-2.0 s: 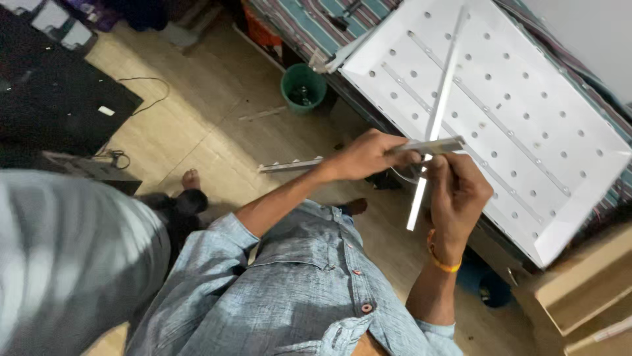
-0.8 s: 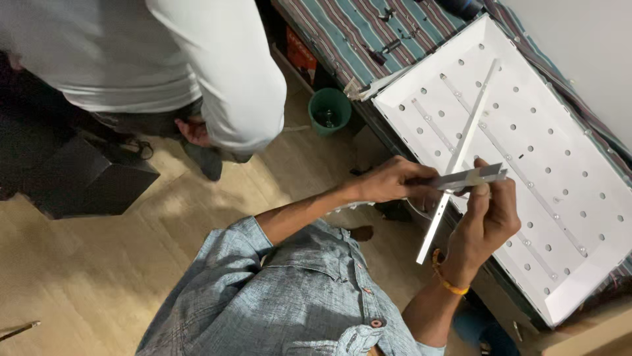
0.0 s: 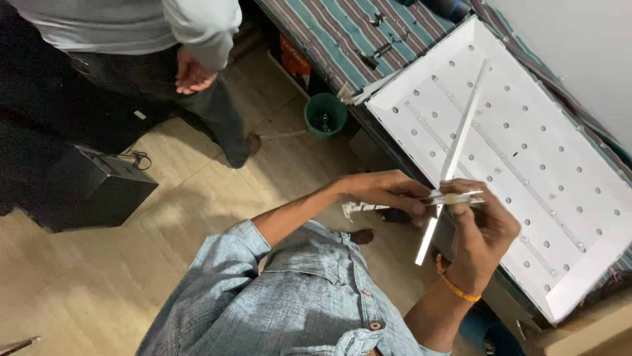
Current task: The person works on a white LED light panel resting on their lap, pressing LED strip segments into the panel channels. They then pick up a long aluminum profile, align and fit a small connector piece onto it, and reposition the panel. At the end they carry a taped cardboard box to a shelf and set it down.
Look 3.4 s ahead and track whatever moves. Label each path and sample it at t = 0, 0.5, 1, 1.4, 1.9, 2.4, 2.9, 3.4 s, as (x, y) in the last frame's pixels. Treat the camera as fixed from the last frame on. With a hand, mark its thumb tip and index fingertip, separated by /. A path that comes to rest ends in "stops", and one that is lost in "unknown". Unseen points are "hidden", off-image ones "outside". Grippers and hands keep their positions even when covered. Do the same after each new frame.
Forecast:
bundle of LED strips: (427, 201) (419, 191) (414, 192) (463, 207) (465, 153) outside outside hidden
left hand: (420, 210)/(433, 213) (428, 208)/(432, 185) (418, 199)/(423, 183) (420, 217)/(425, 211) (482, 184)/(488, 190) (503, 255)/(507, 243) (327, 241)/(317, 244) (274, 296)/(274, 299)
right hand: (455, 198)/(454, 190) (454, 196)/(461, 185) (448, 186)/(471, 171) (519, 202)/(529, 180) (412, 239)/(459, 217) outside outside unknown

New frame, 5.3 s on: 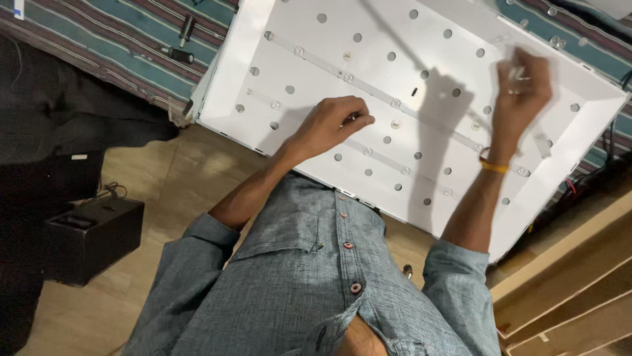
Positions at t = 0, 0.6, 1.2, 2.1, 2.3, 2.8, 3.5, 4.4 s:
single white LED strip: (474, 54) (453, 39) (441, 60) (428, 58) (428, 57) (427, 56) (433, 70) (414, 54)
left hand: (371, 121)/(362, 121) (328, 35)/(323, 21) unknown
right hand: (498, 55)/(513, 44) (495, 54)/(518, 49) (430, 45)/(412, 49) (444, 98)/(451, 80) (443, 97)/(451, 79) (440, 98)/(450, 79) (427, 99)/(442, 81) (526, 140)/(538, 123)

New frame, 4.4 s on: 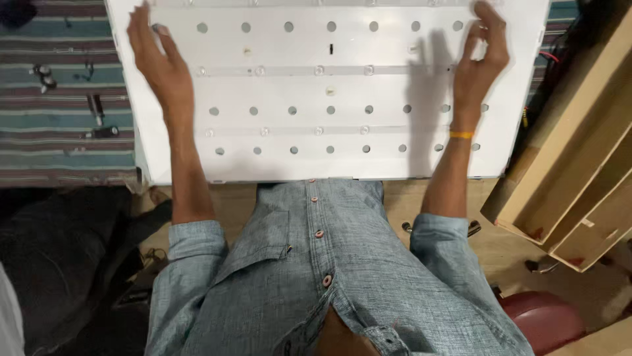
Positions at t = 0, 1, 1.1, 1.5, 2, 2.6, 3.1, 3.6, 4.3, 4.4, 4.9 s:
single white LED strip: (318, 3) outside stops
left hand: (163, 31)/(148, 7) (141, 137)/(131, 131) (141, 134)/(130, 129) (138, 128)/(130, 123) (110, 155)/(133, 133) (105, 144)/(126, 130) (104, 143)/(121, 128) (104, 138)/(121, 129) (105, 136)/(123, 133) (106, 136)/(124, 133) (102, 134)/(119, 127)
right hand: (474, 31)/(477, 7) (535, 101)/(538, 100) (534, 102)/(541, 93) (541, 100)/(543, 95) (543, 98)/(545, 88) (539, 92)/(538, 88) (536, 91)/(533, 98) (533, 112)/(545, 100) (526, 136)/(531, 124) (526, 136)/(532, 123) (515, 129)/(521, 120)

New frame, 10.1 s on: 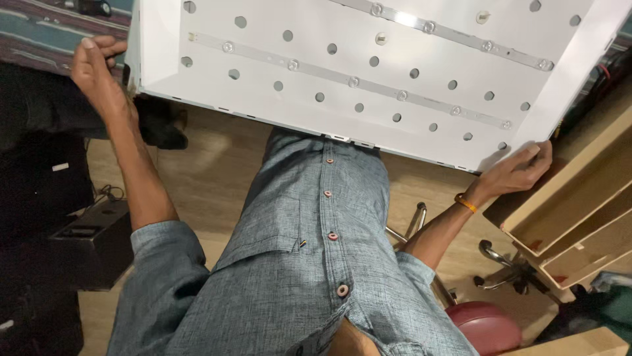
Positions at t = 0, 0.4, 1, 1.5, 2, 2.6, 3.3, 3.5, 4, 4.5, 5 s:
left hand: (86, 40)/(112, 42) (84, 42)/(109, 41) (87, 46)/(111, 41) (86, 41)/(111, 39) (89, 42)/(114, 40) (88, 42)/(113, 41) (89, 38)/(112, 42) (88, 39)/(111, 42) (87, 25)/(113, 32) (105, 6)/(130, 14) outside
right hand: (537, 149)/(545, 144) (536, 148)/(545, 144) (539, 147)/(545, 142) (541, 146)/(547, 140) (540, 147)/(547, 141) (539, 147)/(546, 143) (536, 149)/(544, 144) (535, 148)/(543, 143) (525, 159)/(533, 152) (473, 179)/(479, 170) (444, 176)/(448, 168)

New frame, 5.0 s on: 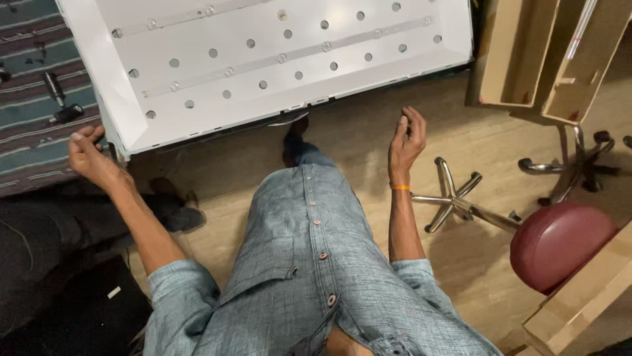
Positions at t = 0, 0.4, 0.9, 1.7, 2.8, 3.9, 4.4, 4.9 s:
left hand: (69, 128)/(90, 125) (72, 126)/(92, 123) (78, 131)/(97, 127) (79, 125)/(97, 122) (63, 122)/(67, 120) (539, 176)/(528, 172) outside outside/(628, 71)
right hand: (404, 119)/(403, 111) (382, 132)/(382, 127) (356, 172)/(357, 172) (361, 164)/(361, 166) (376, 161)/(374, 163) (513, 160)/(511, 155) (604, 124)/(603, 120) outside

